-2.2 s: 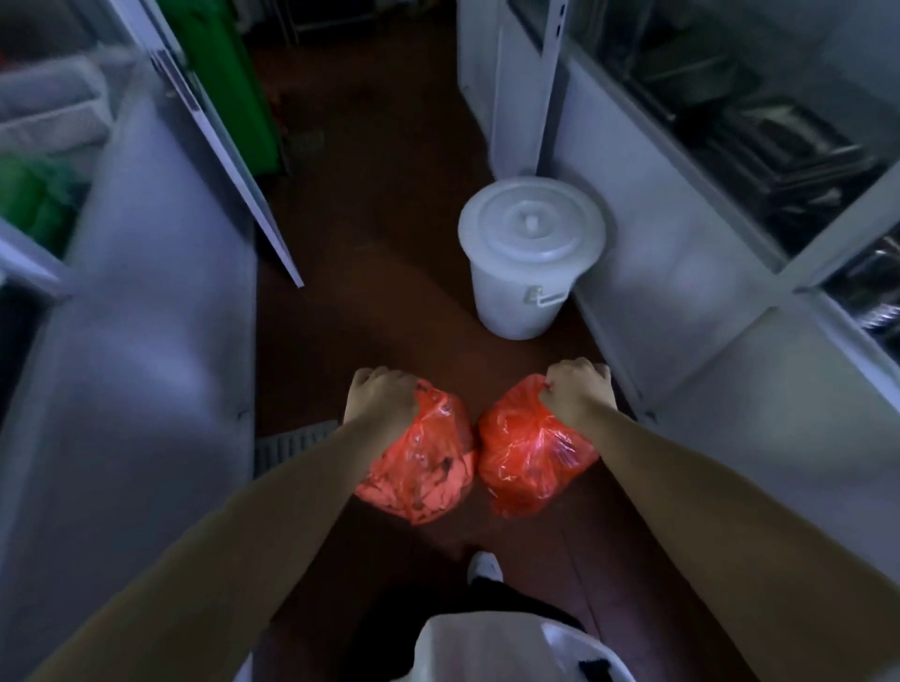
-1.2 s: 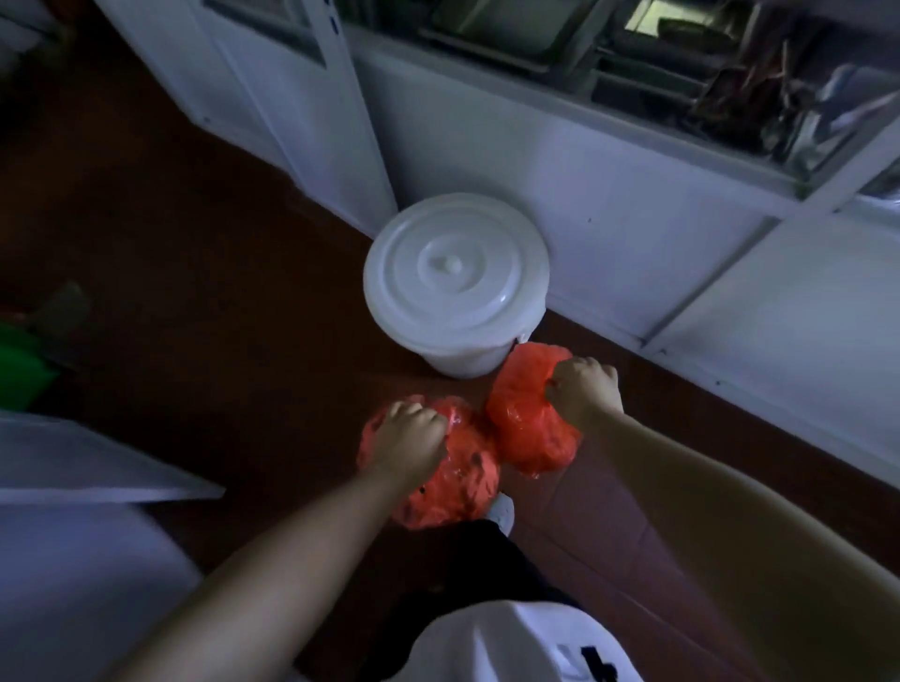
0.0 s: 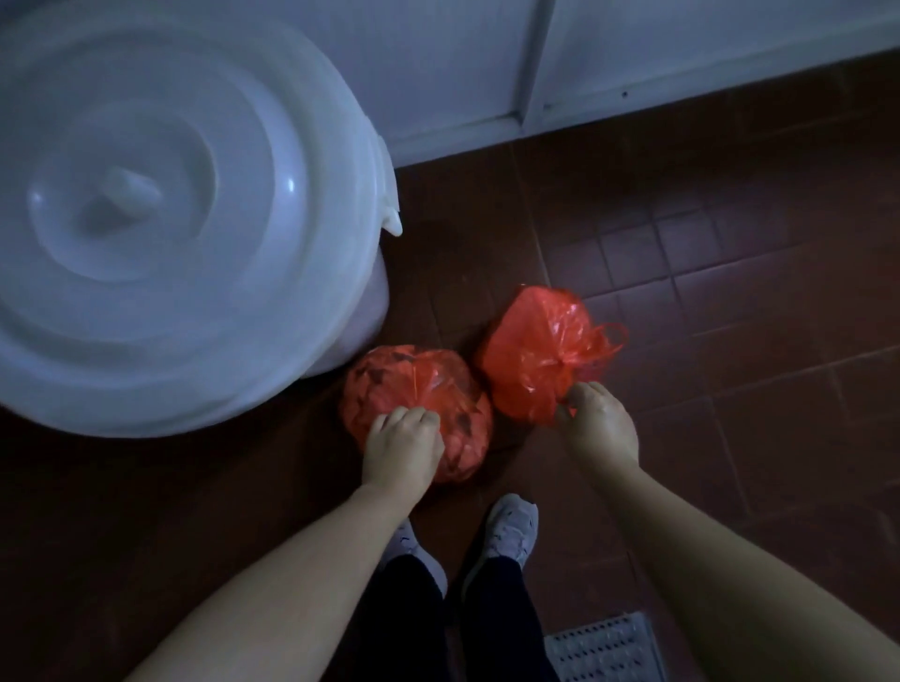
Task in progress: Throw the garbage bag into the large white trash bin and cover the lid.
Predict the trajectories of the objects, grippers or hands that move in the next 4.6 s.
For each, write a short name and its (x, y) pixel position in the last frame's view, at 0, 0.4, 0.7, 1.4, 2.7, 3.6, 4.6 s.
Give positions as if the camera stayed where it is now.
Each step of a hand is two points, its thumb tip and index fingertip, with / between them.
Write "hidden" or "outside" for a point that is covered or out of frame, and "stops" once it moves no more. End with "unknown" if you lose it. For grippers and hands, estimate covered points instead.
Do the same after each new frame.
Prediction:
red garbage bag with dark scraps: (418, 408) (417, 415) (417, 415) (417, 415) (417, 415) (402, 416) (389, 393)
white round trash bin lid: (141, 211) (141, 211) (141, 211) (147, 216) (85, 290) (12, 341) outside
left hand: (433, 437)/(432, 438) (416, 433)/(414, 396) (372, 398)/(374, 374) (127, 194)/(111, 144) (71, 299)/(68, 261) (24, 362)/(3, 316) outside
right hand: (562, 406)/(568, 406) (535, 427)/(546, 393) (500, 388)/(501, 373) (335, 300)/(340, 291) (380, 401)/(393, 409) (393, 388)/(393, 361) (458, 311)/(449, 352)

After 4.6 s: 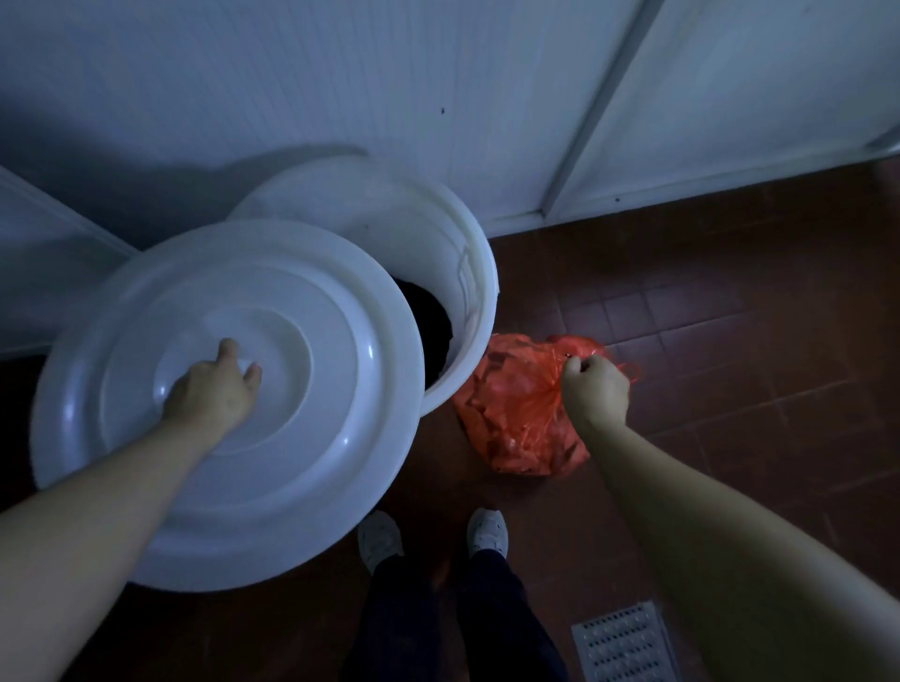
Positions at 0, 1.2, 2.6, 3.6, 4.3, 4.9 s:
red garbage bag with dark scraps: (520, 405) (299, 251) (299, 251) (299, 251) (299, 251) hidden
plain red garbage bag: (588, 354) (588, 354) (595, 376) (642, 322) (317, 134) (356, 291)
white round trash bin lid: (228, 401) (4, 399) (407, 322) (309, 323) outside (88, 309)
left hand: (251, 365)/(225, 363) (28, 345)/outside (419, 318)/(404, 315) (335, 294)/(306, 286) outside (102, 264)/(70, 262)
right hand: (579, 359)/(574, 379) (389, 176)/(398, 172) (592, 409)/(607, 399) (704, 230)/(688, 254) outside (369, 139)/(367, 159)

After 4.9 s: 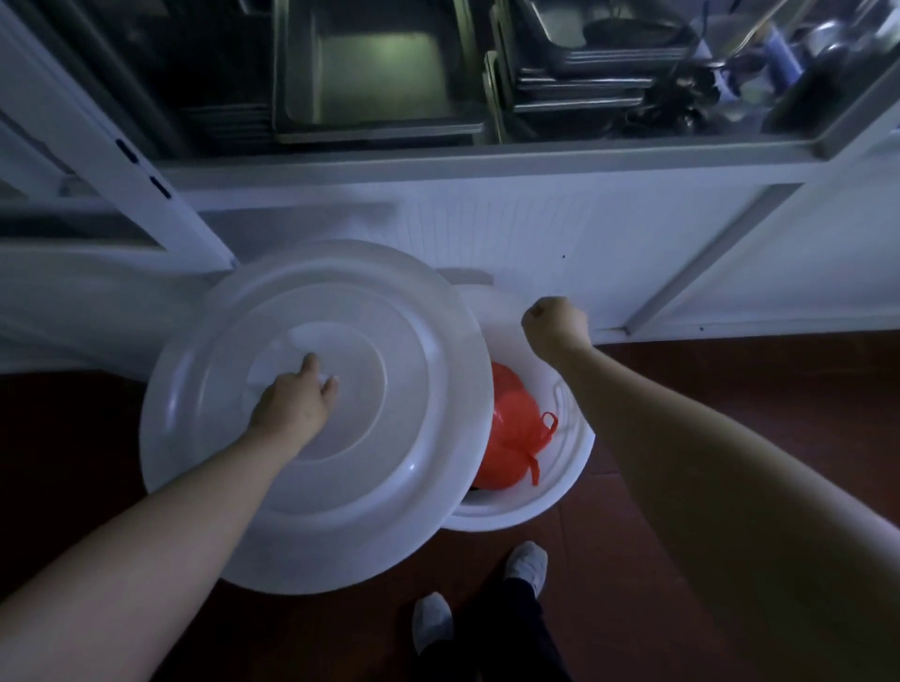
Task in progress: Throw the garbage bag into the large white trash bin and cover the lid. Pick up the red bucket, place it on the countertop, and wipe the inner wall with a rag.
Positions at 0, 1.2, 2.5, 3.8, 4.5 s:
white round trash bin lid: (316, 411) (467, 396) hidden hidden hidden
left hand: (332, 378)/(308, 372) (480, 390)/(464, 378) outside outside outside
right hand: (541, 319)/(533, 329) (576, 400)/(582, 410) outside outside outside

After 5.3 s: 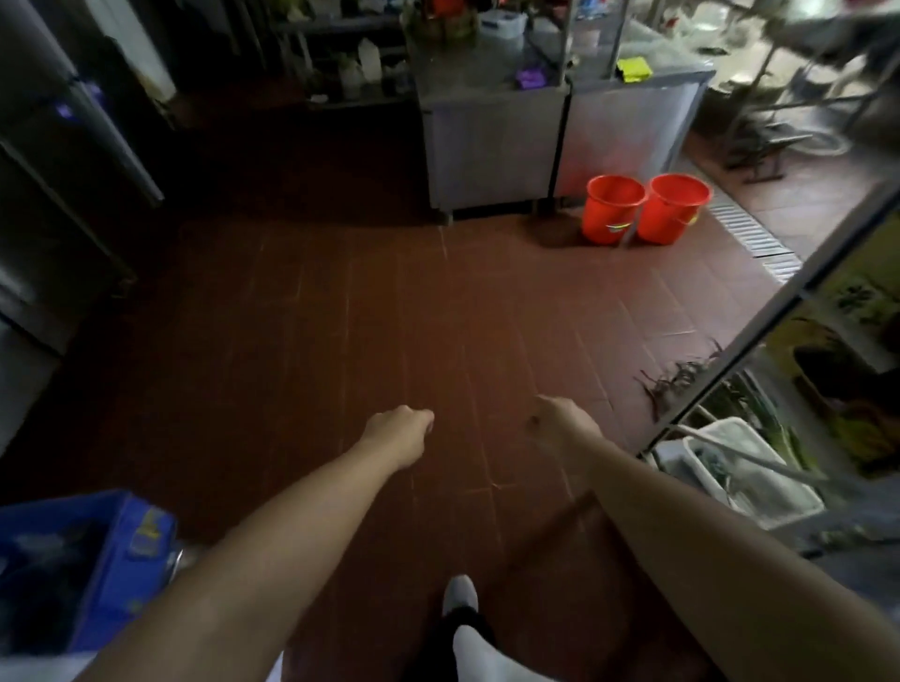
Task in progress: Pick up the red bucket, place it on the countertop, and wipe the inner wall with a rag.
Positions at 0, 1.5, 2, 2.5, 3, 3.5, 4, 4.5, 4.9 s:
red plastic bucket: (674, 207) (674, 207) (674, 207) (674, 207) (674, 207) (674, 207) (674, 207) (677, 190) (709, 125)
left hand: (408, 425)/(429, 430) (638, 92)/(641, 95) (687, 75)/(688, 78) (707, 69)/(707, 71) (717, 84)/(712, 86) (698, 153)/(694, 153) (677, 208)/(678, 207) (681, 186)/(683, 188) (713, 119)/(715, 120)
right hand: (536, 419)/(527, 405) (702, 102)/(700, 102) (755, 83)/(748, 85) (761, 78)/(753, 79) (751, 92)/(741, 95) (723, 156)/(714, 158) (707, 205)/(697, 205) (705, 181)/(704, 184) (743, 112)/(741, 115)

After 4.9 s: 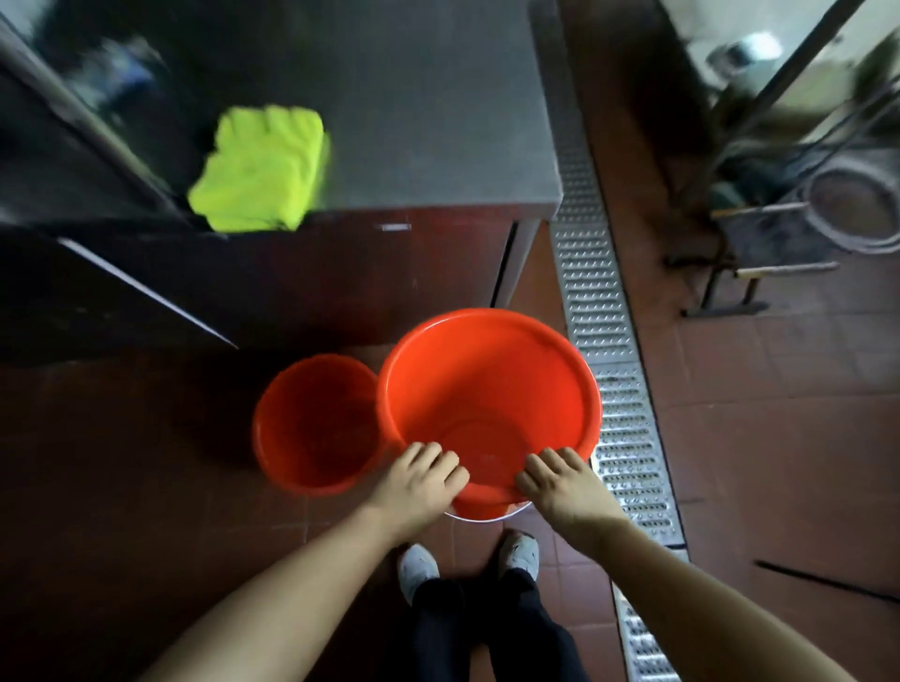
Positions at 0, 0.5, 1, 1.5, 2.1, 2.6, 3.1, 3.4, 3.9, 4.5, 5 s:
red plastic bucket: (488, 411) (513, 249) (473, 71) outside outside outside outside outside outside outside outside
yellow rag: (260, 169) (260, 169) (260, 169) (260, 169) (260, 169) (257, 163) (212, 150) outside outside outside outside
left hand: (440, 483)/(445, 484) (402, 350)/(431, 348) (289, 86)/(354, 97) outside (173, 157)/(179, 129) (265, 223)/(274, 210) (192, 175)/(180, 111) outside outside outside outside
right hand: (539, 488)/(535, 489) (602, 353)/(611, 359) (560, 62)/(554, 101) outside (280, 140)/(264, 119) (321, 238)/(306, 217) (231, 144)/(220, 110) outside outside outside outside

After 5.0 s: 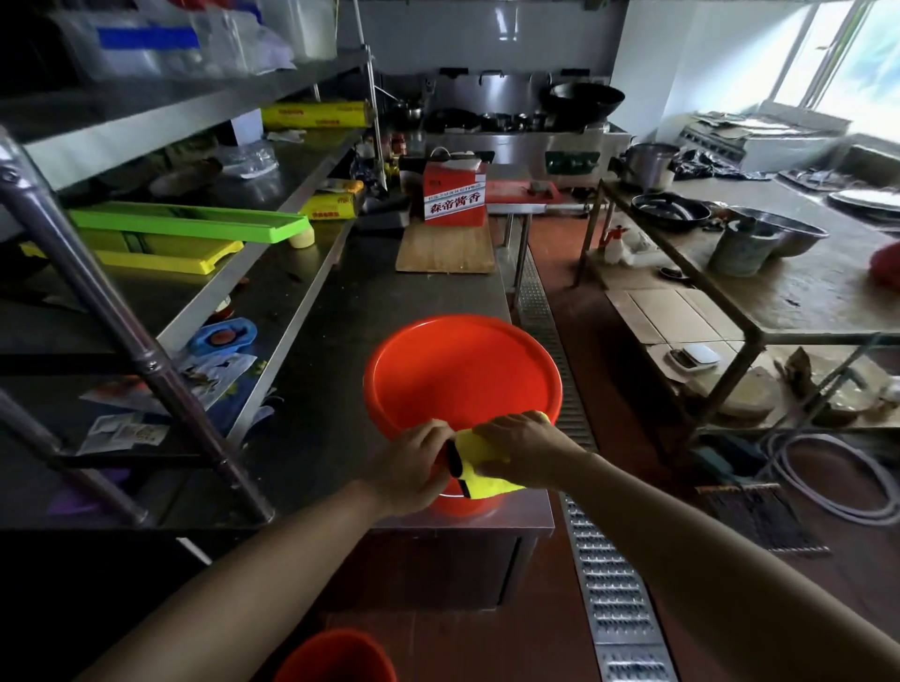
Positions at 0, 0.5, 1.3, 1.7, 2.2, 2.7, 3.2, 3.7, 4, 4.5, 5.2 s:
yellow rag: (488, 458) (492, 459) (524, 454) (518, 457) (518, 451) (518, 441) (534, 439) (529, 440) (516, 450) (520, 444) (520, 433)
left hand: (456, 456)/(459, 435) (434, 459)/(439, 451) (400, 458)/(420, 445) (464, 482)/(463, 460) (448, 490)/(447, 460) (433, 477)/(432, 450) (411, 461)/(414, 436) (385, 453)/(405, 438) (459, 482)/(458, 462) (461, 473)/(459, 450) (427, 456)/(433, 440)
right hand: (476, 471)/(474, 427) (459, 485)/(455, 439) (496, 493)/(486, 452) (482, 494)/(479, 452) (497, 496)/(486, 451) (500, 482)/(487, 438) (513, 481)/(503, 442) (513, 482)/(504, 443) (501, 495)/(490, 451) (501, 487)/(490, 441) (505, 465)/(487, 430)

